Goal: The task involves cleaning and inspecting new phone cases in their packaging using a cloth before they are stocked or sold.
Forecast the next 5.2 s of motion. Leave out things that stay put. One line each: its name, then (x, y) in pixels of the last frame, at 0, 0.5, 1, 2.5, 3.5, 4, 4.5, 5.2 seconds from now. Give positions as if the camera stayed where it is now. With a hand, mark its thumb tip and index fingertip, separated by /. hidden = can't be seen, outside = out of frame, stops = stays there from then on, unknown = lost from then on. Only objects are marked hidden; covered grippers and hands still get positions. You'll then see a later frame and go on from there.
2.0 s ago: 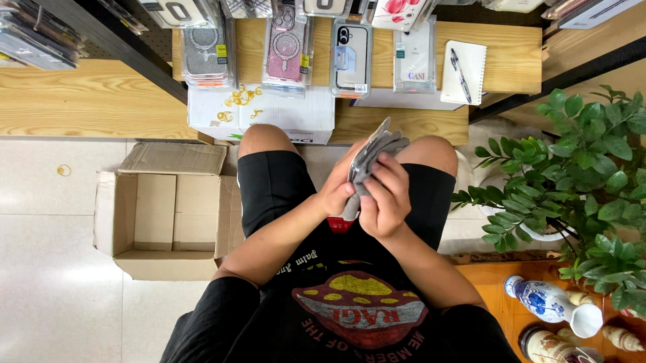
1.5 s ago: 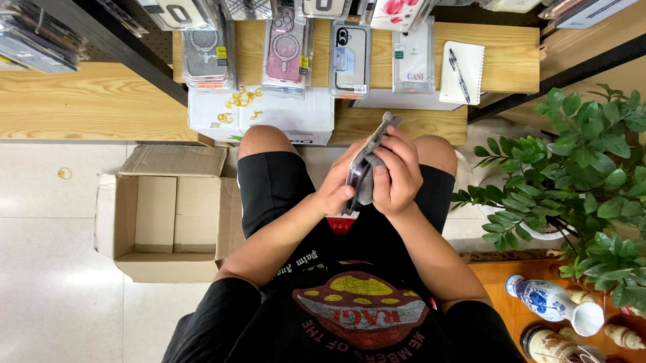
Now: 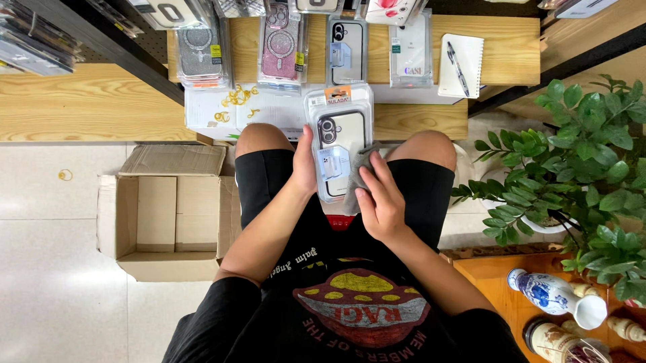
clear phone case in plastic package: (340, 146) (337, 144) (328, 136) (350, 152) (330, 132) (340, 138) (356, 156) (342, 142)
gray cleaning cloth: (360, 173) (357, 161) (358, 161) (341, 160) (362, 202) (389, 155) (377, 116) (337, 185)
left hand: (309, 123)/(347, 121) (310, 121)/(343, 116) (296, 110)/(319, 106) (325, 137)/(360, 128) (307, 120)/(344, 108) (328, 128)/(344, 110) (342, 138)/(368, 141) (311, 125)/(361, 127)
right hand: (359, 187)/(362, 167) (354, 171)/(357, 149) (350, 184)/(349, 171) (326, 161)/(338, 123) (371, 195)/(363, 171) (419, 145)/(402, 125) (379, 128)/(383, 119) (330, 206)/(319, 189)

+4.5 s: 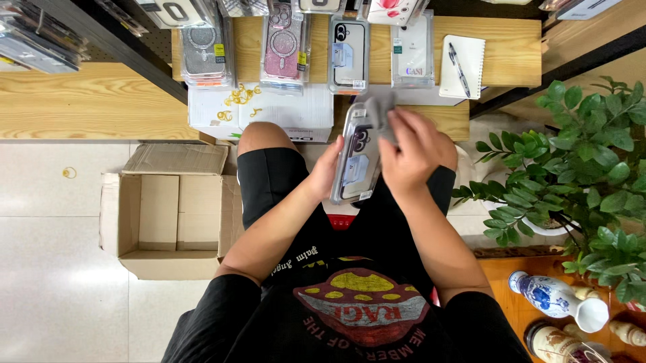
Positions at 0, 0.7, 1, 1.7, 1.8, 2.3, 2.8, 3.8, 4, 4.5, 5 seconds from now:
clear phone case in plastic package: (358, 153) (344, 139) (339, 139) (357, 151) (354, 156) (338, 136) (336, 132) (352, 158) (344, 157) (347, 154) (339, 147)
gray cleaning cloth: (380, 113) (340, 181) (340, 198) (377, 118) (361, 123) (337, 192) (376, 198) (364, 112) (353, 114) (342, 150) (329, 211)
left hand: (344, 135)/(370, 138) (314, 122)/(364, 124) (305, 117)/(357, 115) (335, 129)/(372, 135) (334, 129)/(370, 137) (304, 111)/(355, 110) (300, 112)/(341, 106) (325, 136)/(367, 128) (321, 131)/(365, 126) (311, 123)/(360, 128) (304, 114)/(360, 117)
right hand: (382, 125)/(386, 116) (332, 202)/(321, 185) (338, 207)/(321, 205) (384, 134)/(380, 116) (358, 148)/(353, 122) (335, 215)/(322, 198) (378, 175)/(365, 172) (374, 119)/(372, 106) (340, 135)/(330, 116) (329, 173)/(317, 156) (329, 222)/(313, 217)

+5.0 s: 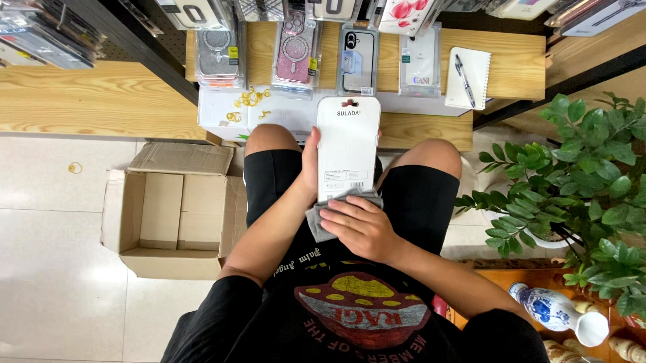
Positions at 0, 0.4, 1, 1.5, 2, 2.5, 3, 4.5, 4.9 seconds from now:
clear phone case in plastic package: (347, 151) (355, 162) hidden hidden hidden (352, 152) (345, 149) (341, 141) (337, 140)
gray cleaning cloth: (335, 214) (380, 127) (364, 122) (364, 124) (358, 128) (345, 188) (346, 208) (345, 190) (347, 188)
right hand: (335, 224)/(320, 219) (385, 146)/(382, 130) (360, 144)/(350, 127) (364, 145)/(356, 128) (351, 150)/(343, 135) (331, 205)/(321, 193) (337, 224)/(326, 218) (339, 198)/(326, 190) (347, 202)/(333, 194)

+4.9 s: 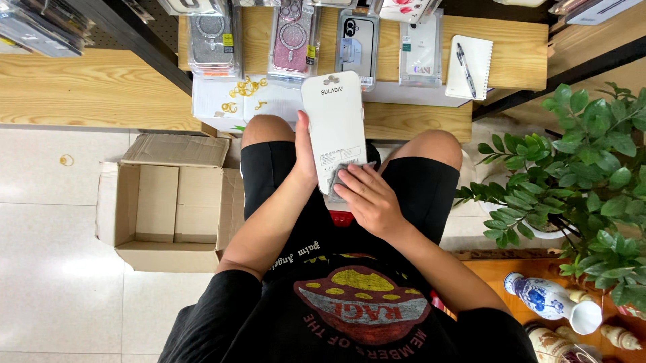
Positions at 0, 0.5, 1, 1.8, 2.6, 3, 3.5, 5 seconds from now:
clear phone case in plastic package: (336, 131) (362, 161) (357, 151) (345, 132) (355, 124) (357, 133) (357, 138) (358, 155)
gray cleaning cloth: (346, 180) (359, 126) (347, 175) (348, 192) (368, 195) (378, 194) (379, 172) (364, 116)
left hand: (300, 103)/(350, 102) (336, 126)/(372, 128) (323, 127)/(364, 135) (344, 122)/(325, 88) (325, 112)/(338, 101) (325, 120)/(379, 120) (331, 158)/(370, 114) (334, 131)/(381, 136)
right hand: (346, 195)/(333, 187) (353, 140)/(340, 126) (341, 185)/(325, 179) (346, 199)/(339, 190) (377, 182)/(372, 172) (384, 174)/(375, 164) (391, 161)/(389, 150) (357, 138)/(350, 122)

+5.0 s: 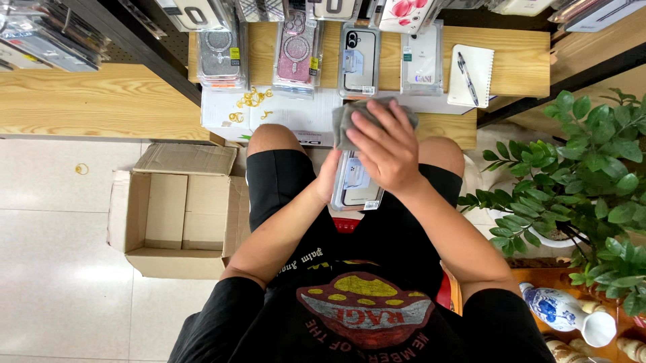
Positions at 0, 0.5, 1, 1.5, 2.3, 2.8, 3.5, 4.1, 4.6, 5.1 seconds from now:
clear phone case in plastic package: (358, 161) (352, 139) (334, 133) (349, 133) (351, 146) (352, 138) (406, 92) (423, 51) stops
gray cleaning cloth: (363, 124) (341, 193) (364, 204) (366, 190) (372, 210) (356, 211) (399, 159) (415, 108) (410, 113) (362, 148)
left hand: (335, 138)/(382, 143) (314, 126)/(374, 125) (295, 118)/(358, 110) (339, 148)/(341, 100) (318, 126)/(349, 122) (324, 119)/(349, 118) (347, 128)/(357, 122) (366, 146)/(374, 142) (369, 149)/(374, 146) (362, 135)/(359, 134)
right hand: (356, 145)/(349, 130) (337, 214)/(324, 204) (366, 193)/(360, 184) (372, 175)/(367, 173) (366, 174)/(360, 175) (352, 191)/(348, 184) (417, 133)/(411, 135) (432, 84)/(423, 90) (427, 89)/(424, 100) (361, 135)/(363, 129)

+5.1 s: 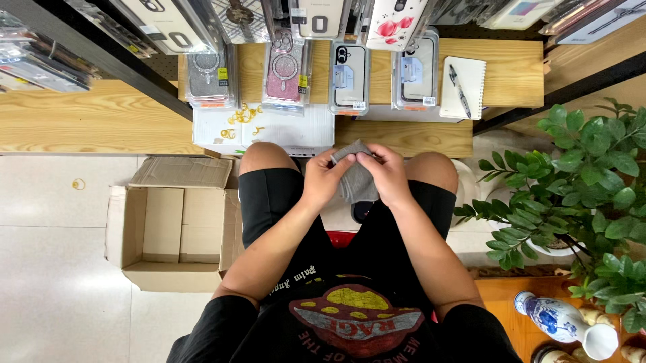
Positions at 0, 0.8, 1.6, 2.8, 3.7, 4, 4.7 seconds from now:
gray cleaning cloth: (355, 169) (373, 148) (393, 151) (390, 160) (384, 163) (373, 162) (381, 165)
clear phone case in plastic package: (349, 78) (349, 78) (350, 92) (347, 160) (349, 156) (345, 153) (350, 157)
left hand: (354, 156)/(352, 155) (353, 149)/(344, 150) (347, 110)/(332, 110) (306, 152)/(354, 149) (324, 163)/(353, 157) (344, 182)/(346, 137) (334, 182)/(347, 140)
right hand: (354, 156)/(356, 150) (382, 152)/(383, 130) (401, 133)/(402, 134) (381, 148)/(385, 157) (375, 152)/(378, 158) (376, 147)/(377, 144) (373, 148)/(375, 144)

